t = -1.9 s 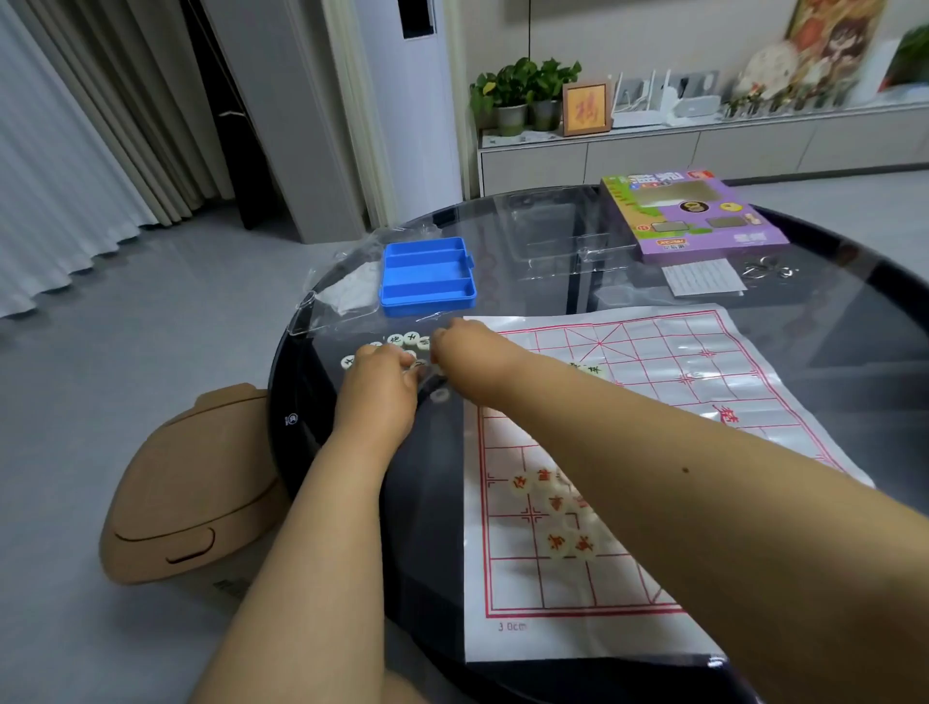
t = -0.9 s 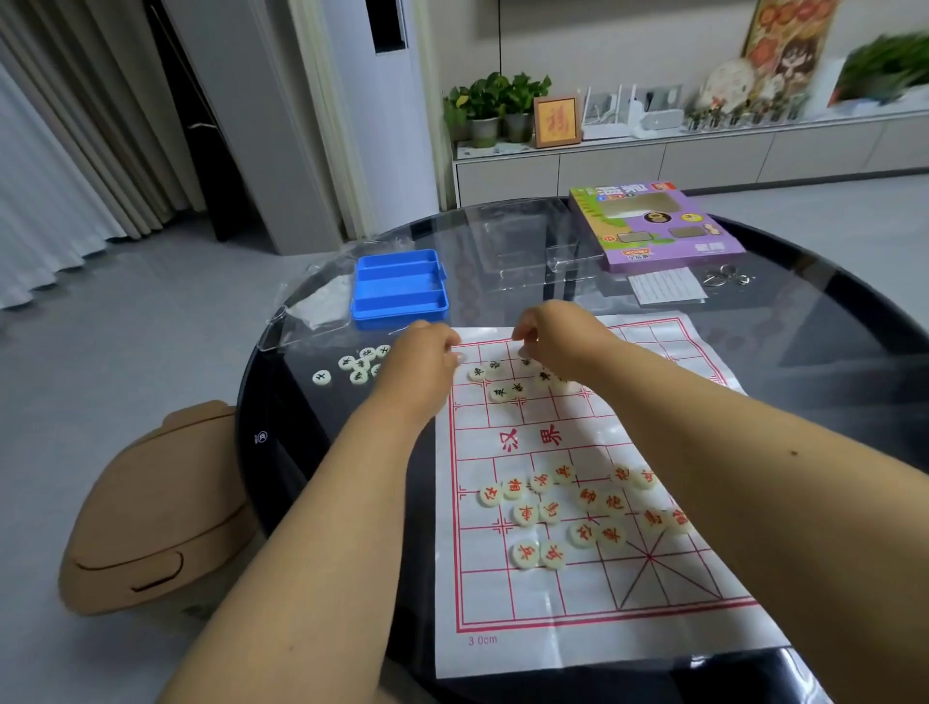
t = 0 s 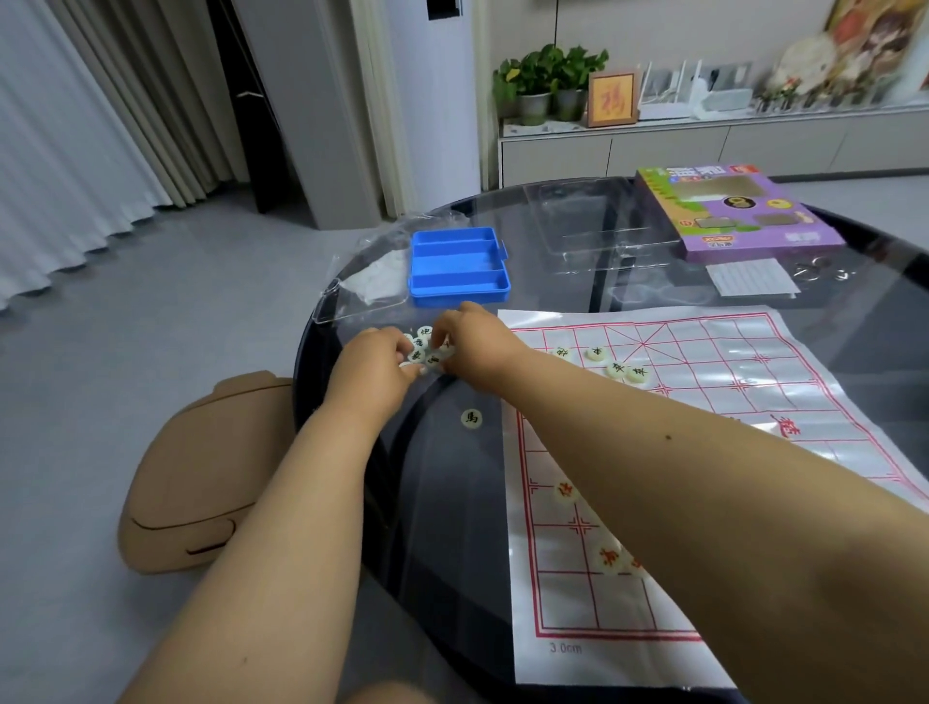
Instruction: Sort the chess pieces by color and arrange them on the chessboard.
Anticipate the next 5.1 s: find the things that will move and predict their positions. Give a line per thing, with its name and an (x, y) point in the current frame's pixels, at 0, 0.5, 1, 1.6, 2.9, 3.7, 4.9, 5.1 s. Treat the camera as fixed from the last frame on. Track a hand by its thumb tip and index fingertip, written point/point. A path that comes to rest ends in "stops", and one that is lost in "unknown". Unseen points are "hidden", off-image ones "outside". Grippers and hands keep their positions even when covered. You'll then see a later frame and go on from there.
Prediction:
black-marked chess piece: hidden (438, 356) (551, 318) (664, 351) stops
black-marked chess piece: hidden (419, 363) (514, 349) (622, 378) (642, 391) stops
black-marked chess piece: hidden hidden hidden hidden (421, 353) (588, 324) (621, 345) (621, 345)
black-marked chess piece: hidden hidden hidden hidden hidden (660, 319) (643, 343) (643, 343)
left hand: (421, 365)/(410, 350) (422, 363)/(413, 362) (527, 344)/(518, 338) (639, 370)/(623, 349) (419, 356)/(417, 351) (594, 320)/(577, 314) (427, 335)/(428, 349) (455, 328)/(442, 314)
right hand: (436, 366)/(433, 337) (446, 360)/(436, 340) (553, 318)/(547, 317) (659, 336)/(653, 317) (451, 348)/(443, 333) (660, 321)/(657, 321) (666, 305)/(642, 306) (688, 309)/(664, 313)

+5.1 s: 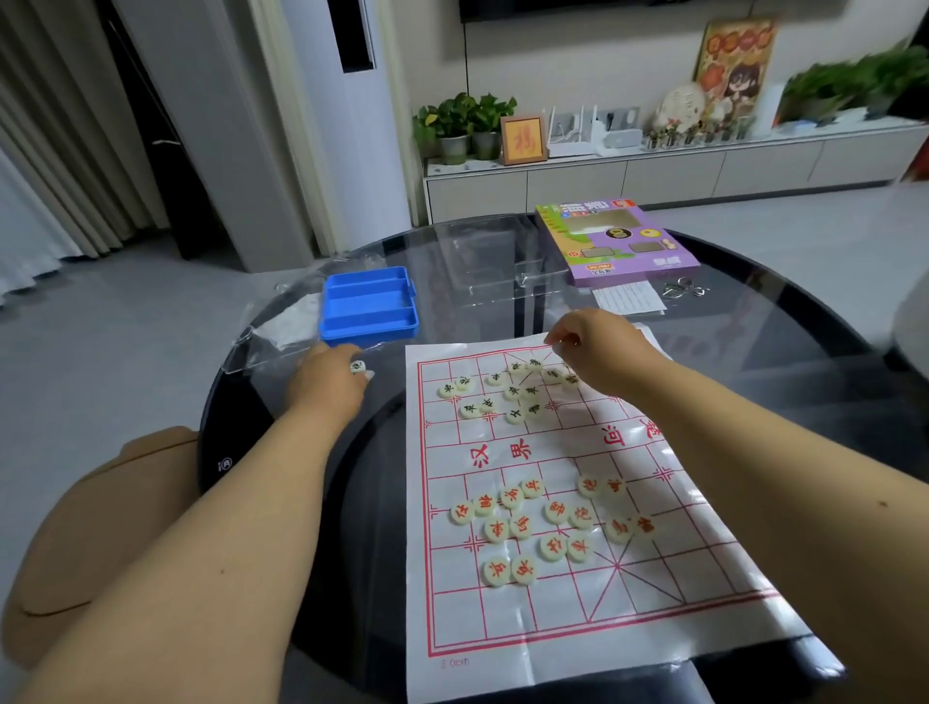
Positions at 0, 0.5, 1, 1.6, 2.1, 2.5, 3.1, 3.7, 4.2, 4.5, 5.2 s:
red general chess piece: (556, 511) (556, 511) (556, 511) (556, 511) (556, 511) (556, 511) (557, 503) (632, 604) (637, 620) stops
red advisor chess piece: (552, 547) (552, 547) (552, 547) (552, 547) (552, 547) (552, 547) (552, 547) (552, 547) (552, 547) (554, 546) (588, 621)
black-marked chess piece: (357, 366) (535, 363) (579, 406) stops
left hand: (365, 367)/(354, 354) (547, 354)/(537, 354) (550, 384)/(541, 373) (454, 462)/(465, 439) (443, 472)/(453, 446) (448, 469)/(456, 440) (456, 470)/(455, 438) (459, 478)/(455, 441) stops
right hand: (564, 334)/(548, 338) (609, 351)/(592, 353) (635, 393)/(613, 396) (673, 501)/(640, 490) (670, 520)/(648, 486) (665, 517)/(644, 479) (543, 504)/(542, 477) (630, 609)/(603, 580) (603, 587)/(582, 539) (538, 551)/(539, 510) (580, 643)/(561, 590)

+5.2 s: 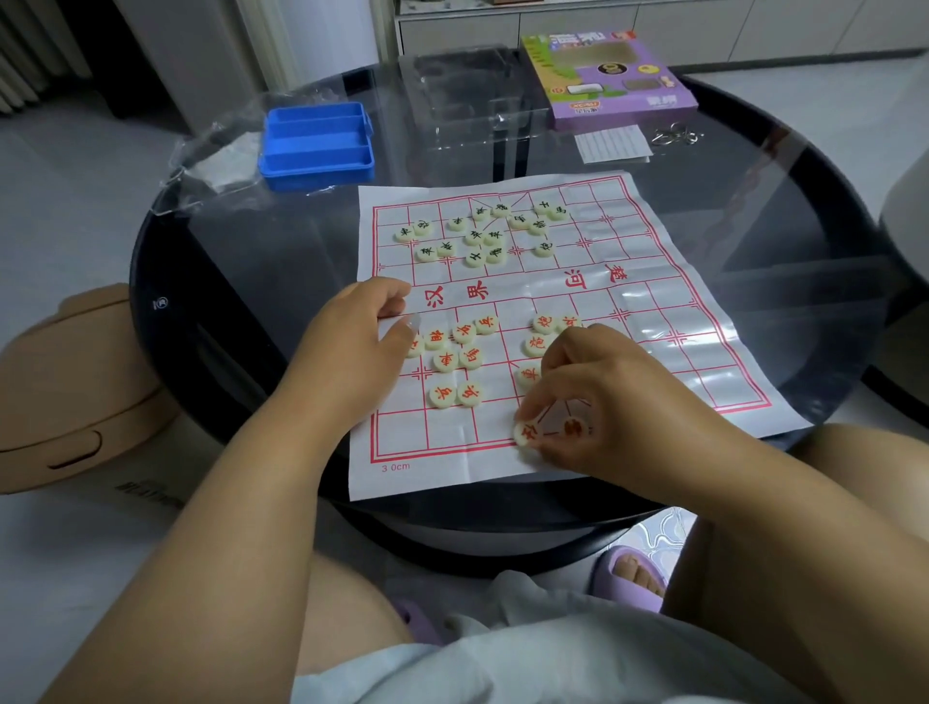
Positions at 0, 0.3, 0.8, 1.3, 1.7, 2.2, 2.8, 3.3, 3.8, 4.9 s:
red advisor chess piece: (414, 344) (414, 344) (414, 344) (414, 344) (411, 353) (618, 382) (613, 421) hidden hidden (618, 420)
left hand: (413, 309)/(405, 275) (407, 303)/(406, 277) (393, 290)/(405, 278) (378, 260)/(399, 270) (365, 255)/(398, 277) (388, 302)/(393, 287) (383, 303)/(388, 286) (384, 302)/(386, 284) (384, 303)/(388, 286) (387, 306)/(390, 292)
right hand: (516, 448)/(503, 407) (514, 448)/(501, 405) (539, 372)/(532, 348) (435, 335)/(433, 308) (390, 335)/(396, 312) (604, 400)/(598, 374) (599, 440)/(576, 397) (533, 454)/(522, 405) (537, 423)/(527, 383) (621, 291)/(604, 294)

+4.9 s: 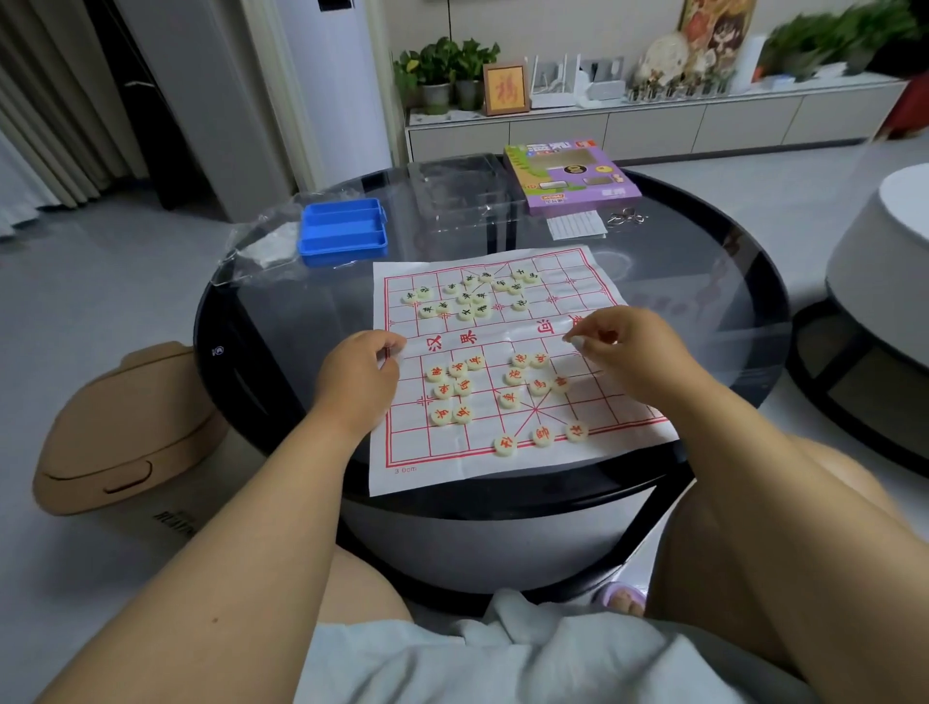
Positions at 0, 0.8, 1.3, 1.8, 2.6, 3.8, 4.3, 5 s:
red elephant chess piece: (560, 383) (560, 383) (603, 396) (616, 423) stops
red elephant chess piece: (436, 373) (436, 373) (436, 373) (436, 373) (436, 373) (434, 369) (480, 440) (475, 451)
left hand: (396, 349)/(399, 339) (397, 351)/(397, 337) (396, 351)/(398, 340) (386, 345)/(395, 339) (383, 369)/(395, 359) stops
right hand: (574, 332)/(563, 336) (565, 380)/(560, 361) (605, 403)/(599, 389) (618, 424)/(603, 394) (555, 373)/(548, 359) (413, 358)/(426, 351) (466, 444)/(461, 421) (469, 437)/(463, 414)

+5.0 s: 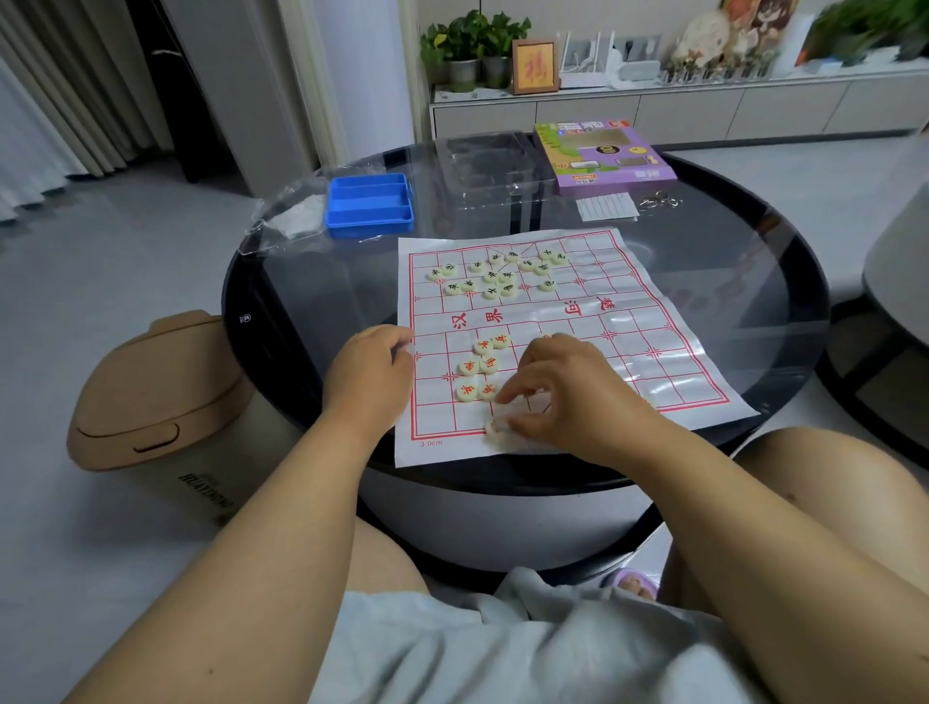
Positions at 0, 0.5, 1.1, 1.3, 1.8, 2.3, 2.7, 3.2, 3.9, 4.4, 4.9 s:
red horse chess piece: (489, 364) (491, 364) (460, 431) stops
red chariot chess piece: (467, 367) (467, 367) (467, 367) (467, 367) (469, 365) (419, 429) stops
red horse chess piece: (566, 367) (566, 367) (566, 367) (566, 367) (566, 367) (566, 367) (566, 367) (566, 367) (564, 365) (651, 364) (682, 398)
left hand: (408, 337)/(419, 334) (403, 334)/(421, 335) (398, 332)/(414, 330) (396, 331)/(412, 329) (394, 336)/(403, 319) (381, 336)/(399, 318) (400, 336)/(410, 326) (411, 343)/(411, 329) stops
right hand: (494, 412)/(488, 390) (478, 357)/(489, 343) (457, 422)/(452, 399) (491, 354)/(485, 337) (466, 370)/(453, 350) (415, 427)/(406, 406) (474, 358)/(465, 335) (601, 312)/(597, 308) (558, 367)/(555, 351) (640, 369)/(639, 358) (677, 406)/(667, 391)

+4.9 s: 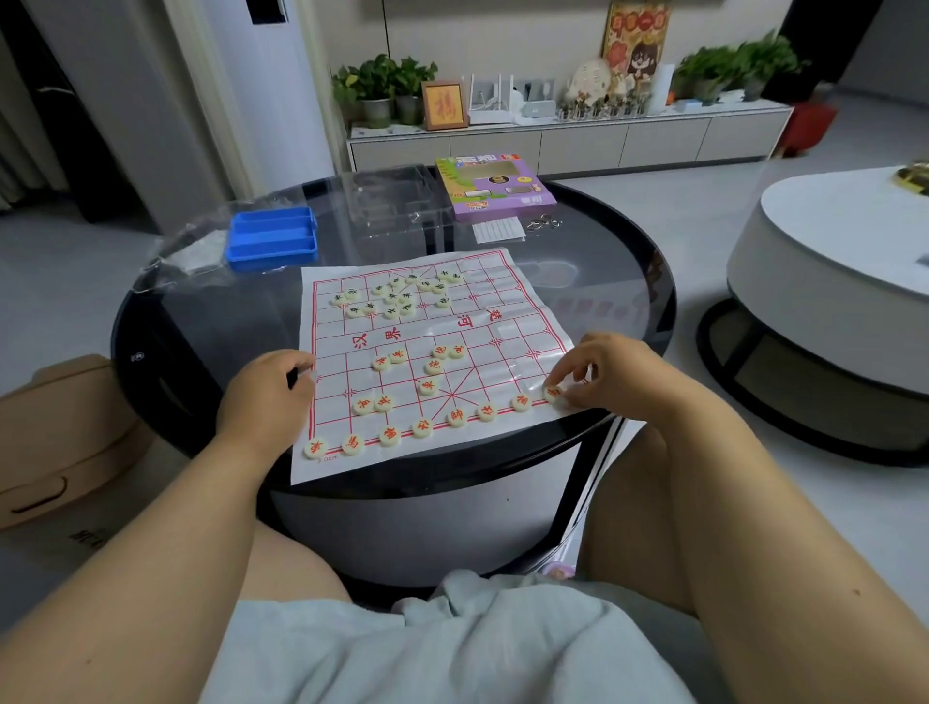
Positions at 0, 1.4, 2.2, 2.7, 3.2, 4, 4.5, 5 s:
red chariot chess piece: (428, 386) (431, 385) (516, 350) (583, 378) (588, 388) (588, 388) (588, 388) hidden
red cannon chess piece: (434, 367) (434, 367) (434, 367) (434, 367) (434, 367) (436, 364) (348, 387) (351, 391)
left hand: (308, 369)/(309, 356) (309, 368)/(308, 353) (311, 368)/(312, 354) (310, 369)/(311, 355) (311, 368)/(310, 355) (310, 365)/(312, 353) (281, 356)/(297, 340) (289, 356)/(302, 346)
right hand: (551, 398)/(542, 386) (423, 384)/(412, 371) (507, 359)/(505, 348) (586, 383)/(569, 376) (560, 371)/(546, 357) (425, 365)/(421, 356) (339, 389)/(333, 374) (410, 305)/(409, 304)

